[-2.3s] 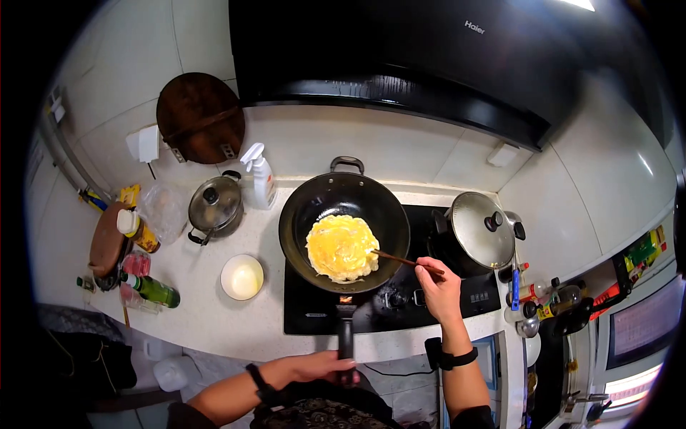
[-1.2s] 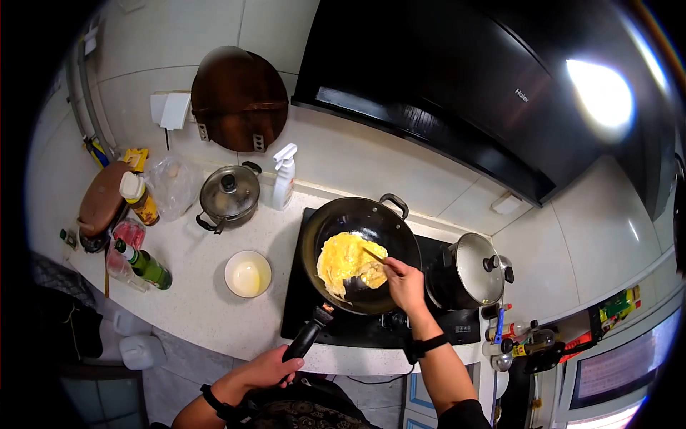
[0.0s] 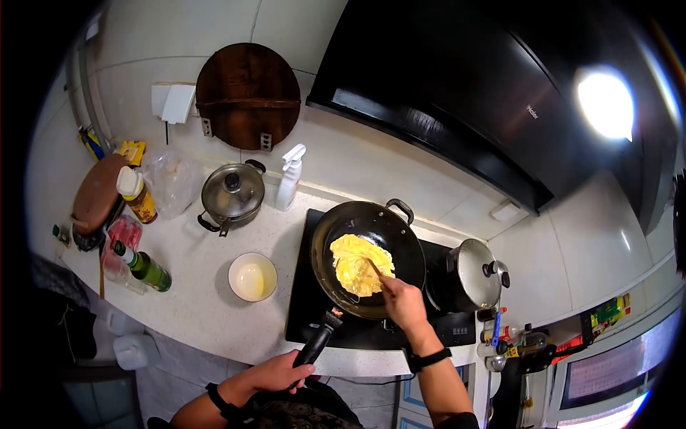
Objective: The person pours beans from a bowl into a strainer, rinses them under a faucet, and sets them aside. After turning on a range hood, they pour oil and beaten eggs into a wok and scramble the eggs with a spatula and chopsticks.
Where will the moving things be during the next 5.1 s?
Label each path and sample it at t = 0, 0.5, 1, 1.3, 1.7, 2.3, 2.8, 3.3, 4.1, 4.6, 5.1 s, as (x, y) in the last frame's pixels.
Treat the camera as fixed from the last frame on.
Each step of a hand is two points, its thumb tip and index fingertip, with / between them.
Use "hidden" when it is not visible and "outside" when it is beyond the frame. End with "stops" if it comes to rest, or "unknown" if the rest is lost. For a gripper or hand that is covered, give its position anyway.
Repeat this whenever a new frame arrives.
pair of brown wooden chopsticks: (379, 276) (367, 300) (378, 277) (378, 278) (400, 296) (397, 302) (411, 317) (427, 324) (453, 335) (463, 326) (456, 300)
small white bowl: (252, 277) (252, 277) (252, 277) (252, 277) (252, 277) (252, 277) (255, 279) (305, 257) (464, 203) (467, 214) (451, 241)
left hand: (313, 367)/(307, 371) (314, 369)/(307, 373) (316, 370)/(310, 373) (316, 372)/(310, 372) (316, 372)/(311, 373) (260, 314)/(257, 310) (247, 293)/(251, 283) (280, 276)/(283, 239) (443, 204)/(477, 178) (448, 213)/(481, 190) (424, 239)/(460, 220)
right hand: (382, 289)/(382, 284) (376, 307)/(375, 302) (383, 294)/(383, 291) (388, 294)/(389, 287) (418, 308)/(417, 302) (418, 320)/(418, 314) (430, 334)/(430, 327) (441, 341)/(441, 334) (455, 351)/(457, 345) (461, 340)/(466, 333) (449, 315)/(457, 307)

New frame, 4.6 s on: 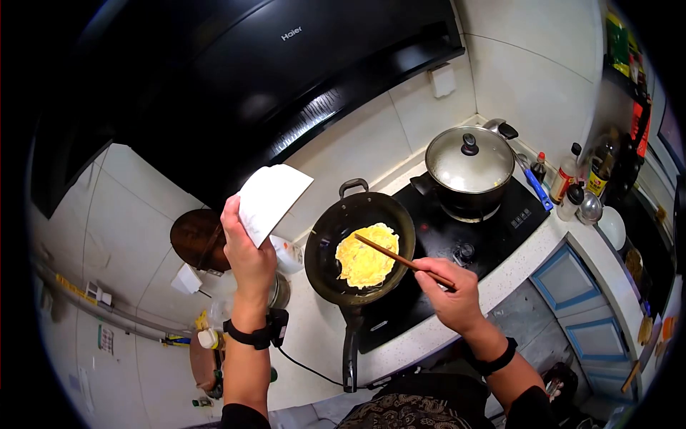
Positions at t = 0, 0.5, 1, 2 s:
pair of brown wooden chopsticks: (404, 262) (330, 263) (383, 262) (271, 337)
small white bowl: (272, 201) (300, 220) (298, 233) (295, 337)
left hand: (257, 220)/(235, 195) (289, 238)/(267, 214) (285, 255)/(265, 230) (295, 342)/(301, 339)
right hand: (420, 276)/(419, 264) (340, 278)/(336, 268) (386, 267)/(385, 262) (284, 362)/(281, 354)

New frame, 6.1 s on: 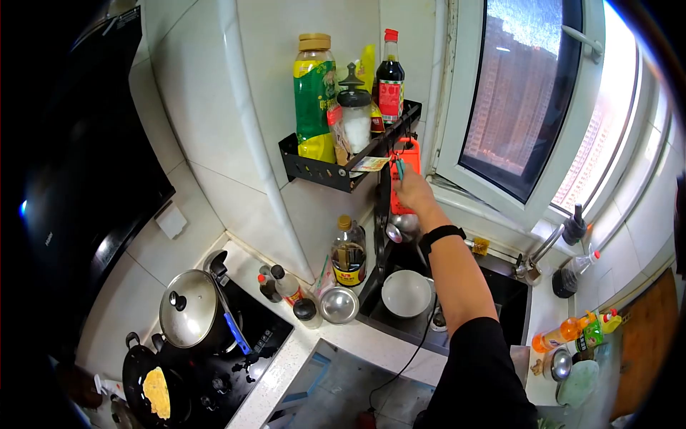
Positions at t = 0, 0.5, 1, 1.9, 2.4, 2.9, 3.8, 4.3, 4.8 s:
metal spatula with teal handle: hidden hidden hidden (150, 414) (149, 406) (151, 416) (133, 402) (142, 417) (151, 423)

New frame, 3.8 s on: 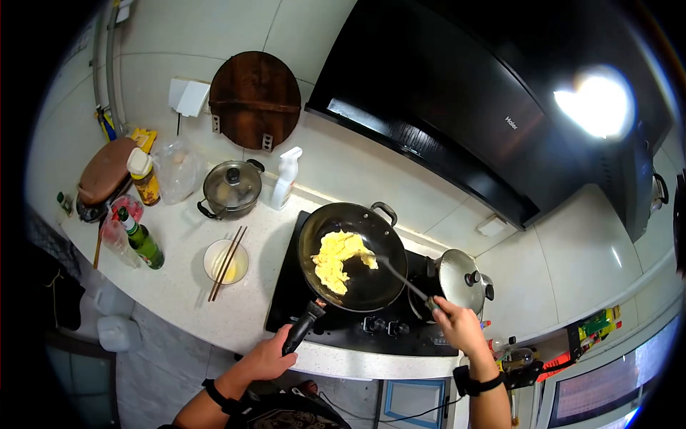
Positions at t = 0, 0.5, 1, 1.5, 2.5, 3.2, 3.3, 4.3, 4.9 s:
metal spatula with teal handle: (407, 283) (379, 291) (383, 308) (384, 304) (402, 287) (379, 269) (394, 280) (371, 266) (374, 273)
yellow cooked egg: (340, 257) (345, 261) (350, 261) (350, 253) (352, 266) (341, 258) (342, 255) (344, 270) (347, 267)
right hand: (436, 312)/(436, 299) (410, 322)/(408, 305) (424, 341)/(420, 323) (420, 336)/(416, 317) (435, 311)/(433, 298) (403, 297)/(403, 284) (422, 308)/(421, 294) (391, 297)/(393, 284) (394, 304)/(395, 293)

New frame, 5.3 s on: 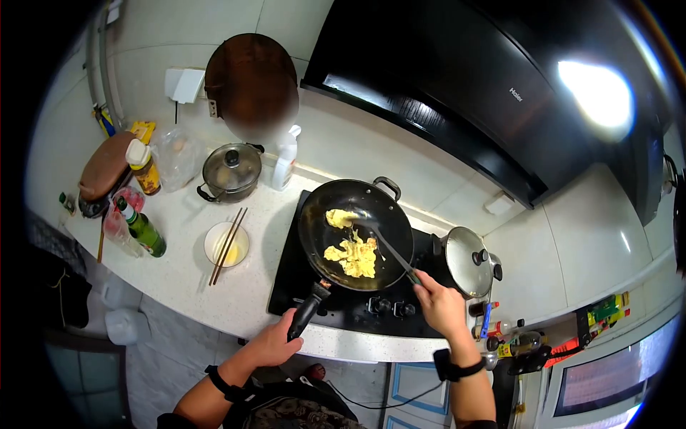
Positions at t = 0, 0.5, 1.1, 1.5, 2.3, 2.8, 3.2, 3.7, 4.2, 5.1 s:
metal spatula with teal handle: (391, 250) (391, 268) (382, 254) (403, 269) (378, 261) (403, 284) (383, 253) (383, 268) (404, 275) (380, 257)
yellow cooked egg: (353, 252) (352, 254) (353, 221) (344, 247) (349, 253) (347, 255) (342, 236) (343, 241) (345, 239) (347, 236)
left hand: (301, 342)/(294, 311) (301, 342)/(293, 312) (301, 343)/(293, 312) (301, 342)/(293, 311) (301, 342)/(294, 311) (309, 328)/(305, 317) (312, 329)/(307, 324) stops
right hand: (418, 287)/(418, 274) (416, 302)/(415, 287) (403, 293)/(405, 279) (440, 303)/(439, 288) (404, 298)/(403, 283) (441, 319)/(444, 304) (400, 285)/(404, 270) (413, 307)/(414, 291) (439, 314)/(439, 298) (408, 299)/(410, 283)

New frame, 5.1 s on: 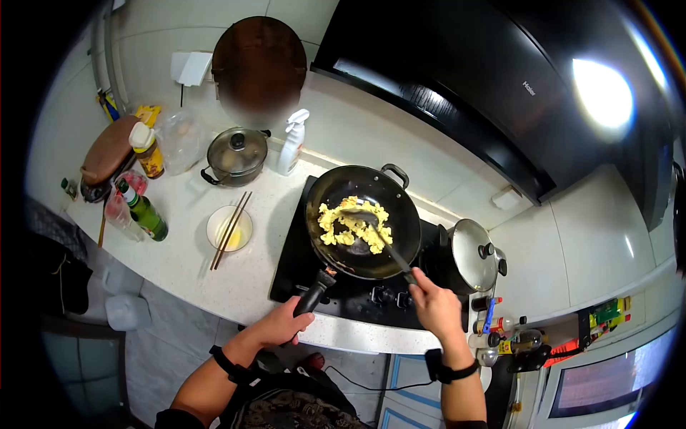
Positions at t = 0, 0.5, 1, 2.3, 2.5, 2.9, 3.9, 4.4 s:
metal spatula with teal handle: (387, 245) (386, 259) (394, 250) (381, 234) (405, 253) (410, 263) (392, 230) (391, 242)
yellow cooked egg: (354, 222) (353, 223) (354, 224) (362, 228) (357, 227) (353, 238) (353, 210) (353, 240)
right hand: (414, 289)/(416, 273) (416, 303)/(419, 286) (417, 292)/(420, 275) (405, 273)/(406, 258) (431, 291)/(432, 276) (450, 295)/(451, 281) (413, 259)/(416, 248) (424, 275)/(423, 260)

